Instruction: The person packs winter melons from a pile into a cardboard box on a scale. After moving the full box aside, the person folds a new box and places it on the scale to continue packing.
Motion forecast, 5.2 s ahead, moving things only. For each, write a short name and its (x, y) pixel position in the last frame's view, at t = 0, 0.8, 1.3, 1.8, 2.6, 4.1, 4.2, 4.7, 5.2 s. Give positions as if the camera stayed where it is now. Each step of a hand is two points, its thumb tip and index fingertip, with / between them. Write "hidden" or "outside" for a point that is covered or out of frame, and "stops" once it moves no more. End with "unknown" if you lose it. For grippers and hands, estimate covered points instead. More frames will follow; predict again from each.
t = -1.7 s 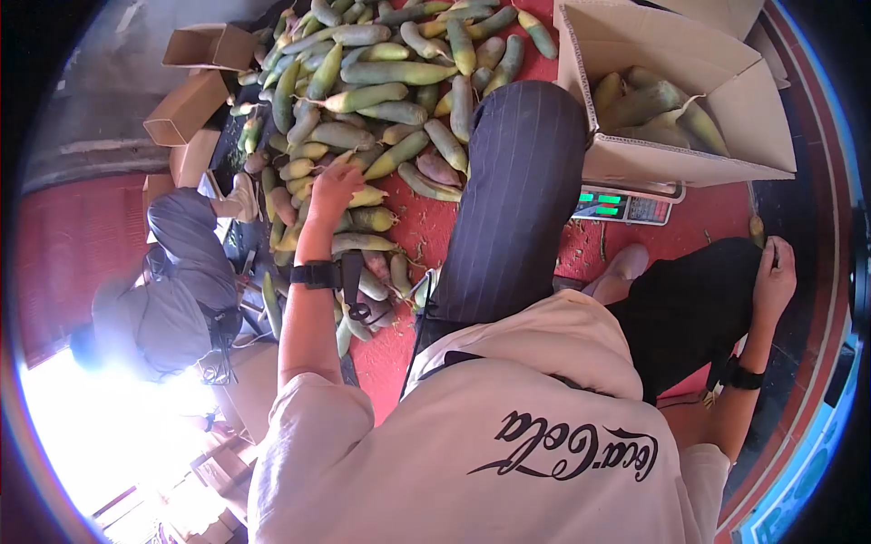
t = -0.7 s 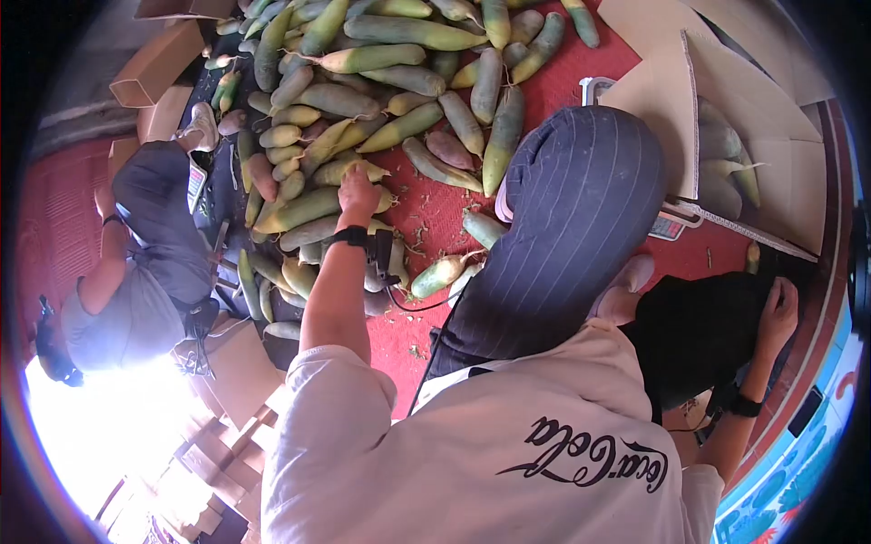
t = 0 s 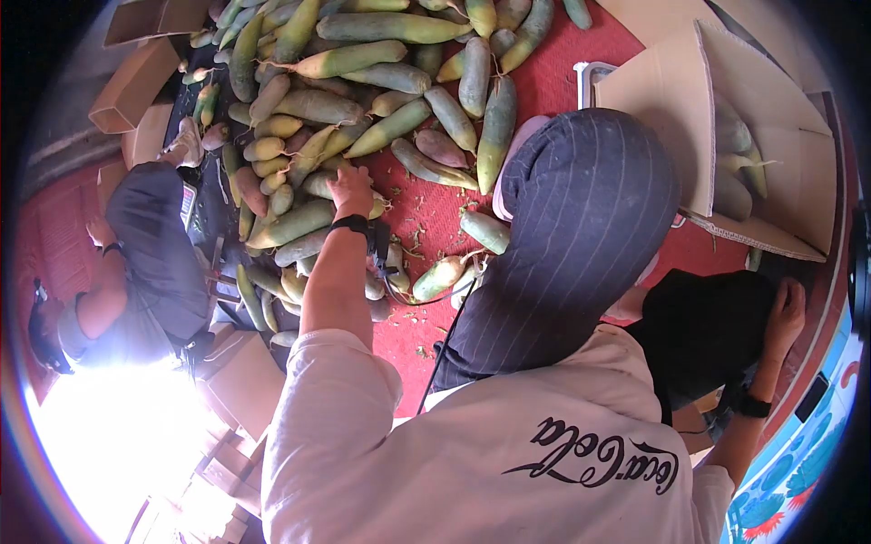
long yellow-green melon: (340, 186) (350, 187) hidden (814, 241) (808, 299) stops
left hand: (361, 186)/(362, 178) (307, 189)/(304, 180) unknown
right hand: (785, 285)/(788, 281) (786, 288)/(789, 284) (791, 302)/(793, 301) (793, 315)/(795, 314) (792, 309)/(794, 309) (820, 290)/(823, 282) (814, 301)/(818, 294) (790, 306)/(792, 301) (789, 309)/(792, 305)

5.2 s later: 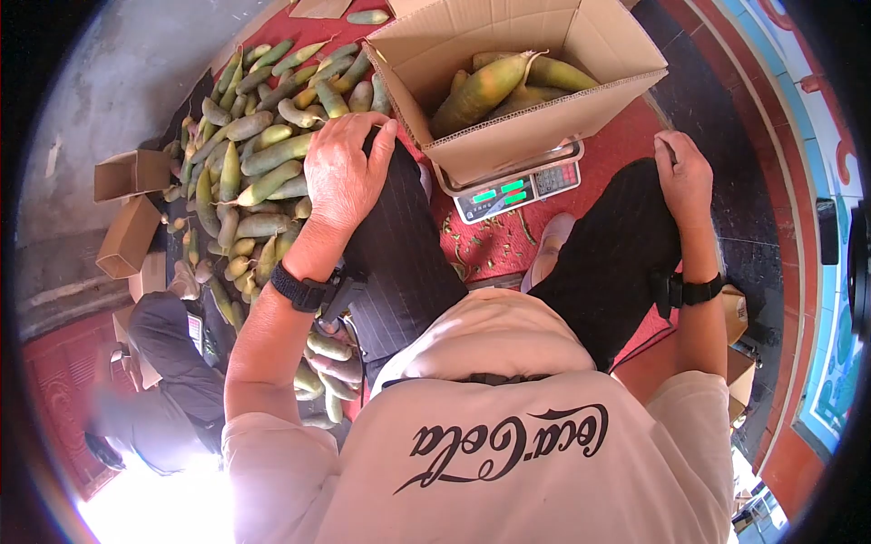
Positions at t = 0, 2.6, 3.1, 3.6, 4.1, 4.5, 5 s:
long yellow-green melon: (483, 92) (483, 92) (483, 92) (483, 92) (549, 92) (673, 113) (695, 218)
open cardboard box of melons: (510, 84) (510, 84) (510, 84) (509, 72) (528, 74) (667, 109) (711, 228)

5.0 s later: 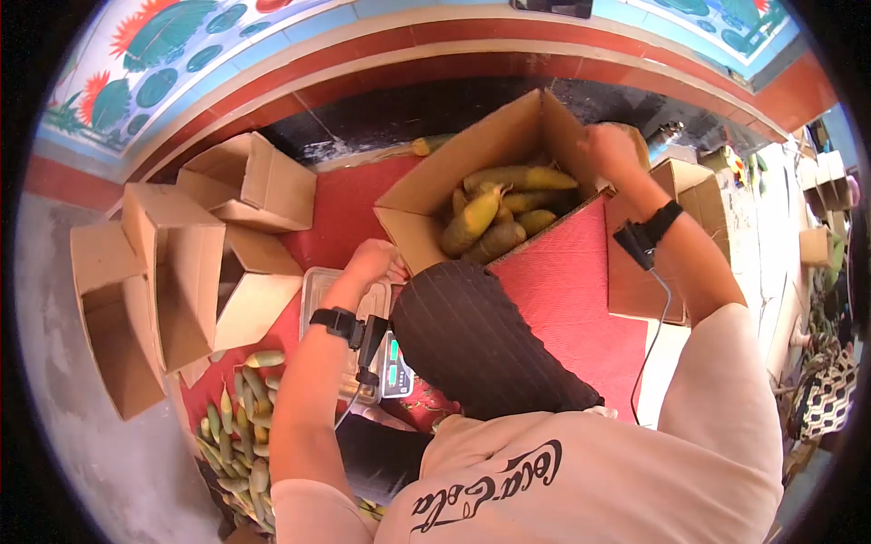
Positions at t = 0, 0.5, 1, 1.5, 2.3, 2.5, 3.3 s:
long yellow-green melon: (471, 222) (509, 211) (509, 211) (509, 211) (518, 210) (530, 224) hidden
open cardboard box of melons: (493, 194) (538, 185) (541, 203) (536, 204) (534, 201) (541, 213) (604, 247)
left hand: (399, 250)/(404, 262) (254, 352)/(267, 350) (275, 450)/(271, 445) (279, 460)/(275, 456) (282, 447)/(277, 441) stops
right hand: (585, 141)/(590, 139) (579, 177)/(591, 160) (535, 222)/(544, 210) (530, 215)/(537, 209) (473, 248)/(476, 239) (519, 276)/(518, 269) (579, 248)/(581, 243)

